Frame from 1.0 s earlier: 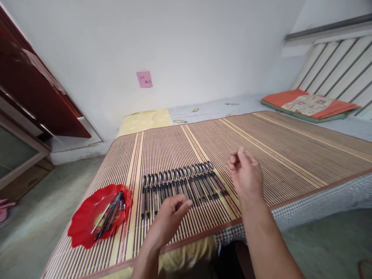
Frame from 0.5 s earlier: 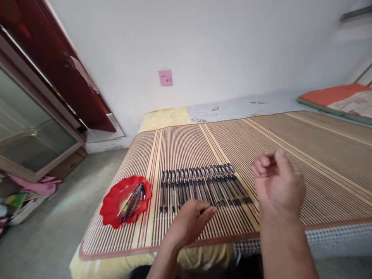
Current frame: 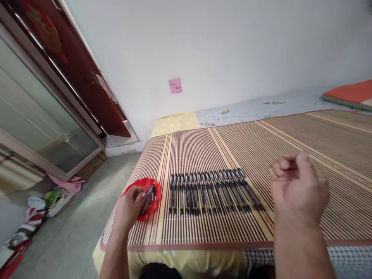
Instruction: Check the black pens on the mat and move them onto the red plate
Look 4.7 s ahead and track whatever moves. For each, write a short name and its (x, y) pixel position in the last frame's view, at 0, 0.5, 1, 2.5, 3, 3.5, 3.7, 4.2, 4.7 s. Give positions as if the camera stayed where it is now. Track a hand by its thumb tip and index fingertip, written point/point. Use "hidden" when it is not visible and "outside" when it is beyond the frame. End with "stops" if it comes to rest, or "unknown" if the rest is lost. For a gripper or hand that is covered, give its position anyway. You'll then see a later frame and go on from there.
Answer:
black pen: hidden (144, 196) (139, 188) (206, 195) (201, 191) (201, 190) (202, 190) (201, 193) (200, 202)
right hand: (298, 152)/(287, 160) (301, 151)/(290, 160) (293, 151)/(284, 159) (244, 158)/(239, 161) (219, 168)/(214, 169) (205, 175)/(205, 179) (205, 176)/(204, 180) stops

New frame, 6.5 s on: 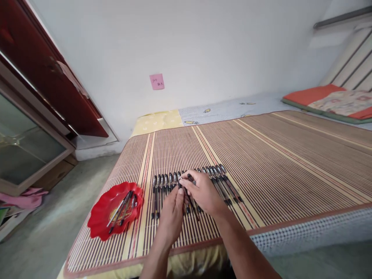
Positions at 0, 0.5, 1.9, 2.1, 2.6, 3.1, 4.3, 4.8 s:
black pen: (185, 191) (230, 180) (238, 186) stops
clear and black pen cap: (190, 178) (226, 162) hidden (240, 167) (227, 167) hidden (225, 165) (225, 165)
left hand: (186, 187)/(188, 201) (195, 191)/(202, 194) (198, 193)/(201, 197) (198, 193)/(200, 197) (198, 194)/(199, 198) (199, 194)/(200, 197) (200, 196)/(202, 200) (202, 197)/(203, 201)
right hand: (181, 180)/(181, 184) (214, 166)/(217, 169) (232, 168)/(233, 169) (234, 162)/(231, 161) (220, 159)/(223, 162) unknown

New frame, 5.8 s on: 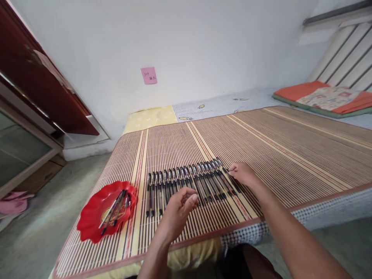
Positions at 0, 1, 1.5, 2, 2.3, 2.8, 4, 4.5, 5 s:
black pen: hidden hidden hidden hidden (117, 202) (127, 188) (185, 194) (179, 191) (179, 190)
clear and black pen cap: hidden hidden hidden hidden hidden hidden (230, 150) (227, 157) (224, 160)
left hand: (197, 194)/(199, 197) (198, 195)/(200, 198) (199, 209)/(203, 216) (140, 195)/(142, 198) (114, 209)/(111, 215) (130, 191)/(126, 196) (189, 185)/(191, 185) (184, 182)/(185, 182) (184, 182)/(186, 182)
right hand: (230, 173)/(228, 173) (229, 170)/(228, 174) (203, 159)/(201, 162) (207, 156)/(203, 157) (207, 154)/(204, 156) (203, 156)/(199, 158) (231, 144)/(225, 143) (223, 155)/(226, 157) (220, 156)/(223, 158)

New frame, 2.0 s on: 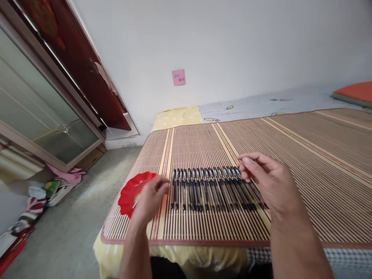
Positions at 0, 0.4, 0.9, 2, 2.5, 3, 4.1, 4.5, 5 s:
black pen: hidden (147, 188) (158, 177) (213, 193) (207, 189) (208, 188) (205, 184) (206, 184) (208, 195)
clear and black pen cap: hidden hidden hidden (268, 156) (258, 163) (254, 166) stops
left hand: (169, 186)/(171, 189) (144, 194)/(142, 198) (160, 180)/(156, 184) (219, 185)/(219, 185) (213, 181)/(213, 182) (214, 181)/(214, 181) (212, 183)/(208, 183) (214, 183)/(206, 185) (214, 182)/(211, 193)
right hand: (241, 158)/(237, 159) (242, 157)/(237, 158) (237, 158)/(232, 159) (270, 149)/(262, 147) (253, 161)/(257, 163) (250, 161)/(253, 164) (207, 169)/(211, 172) (209, 169)/(211, 174) (212, 170)/(210, 173)

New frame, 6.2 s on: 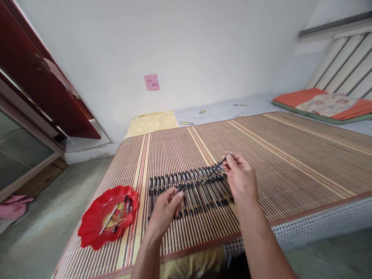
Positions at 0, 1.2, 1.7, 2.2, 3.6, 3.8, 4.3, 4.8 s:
black pen: (201, 177) (185, 188) (181, 193) (181, 193) (240, 182) (241, 182) (240, 185) (239, 186)
left hand: (187, 191)/(183, 202) (187, 189)/(190, 196) (184, 186)/(188, 197) (183, 188)/(190, 191) (190, 192)/(194, 193) stops
right hand: (222, 155)/(224, 156) (193, 167)/(189, 170) (178, 179)/(177, 182) (178, 180)/(177, 181) (232, 172)/(233, 175) (234, 171)/(234, 176) (241, 180)/(238, 183) (239, 181)/(237, 183)

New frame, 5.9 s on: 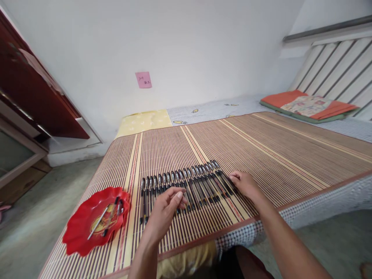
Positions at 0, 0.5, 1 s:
left hand: (183, 191)/(187, 192) (182, 194)/(186, 194) outside
right hand: (231, 176)/(228, 179) (247, 190)/(243, 190) outside/(248, 263)

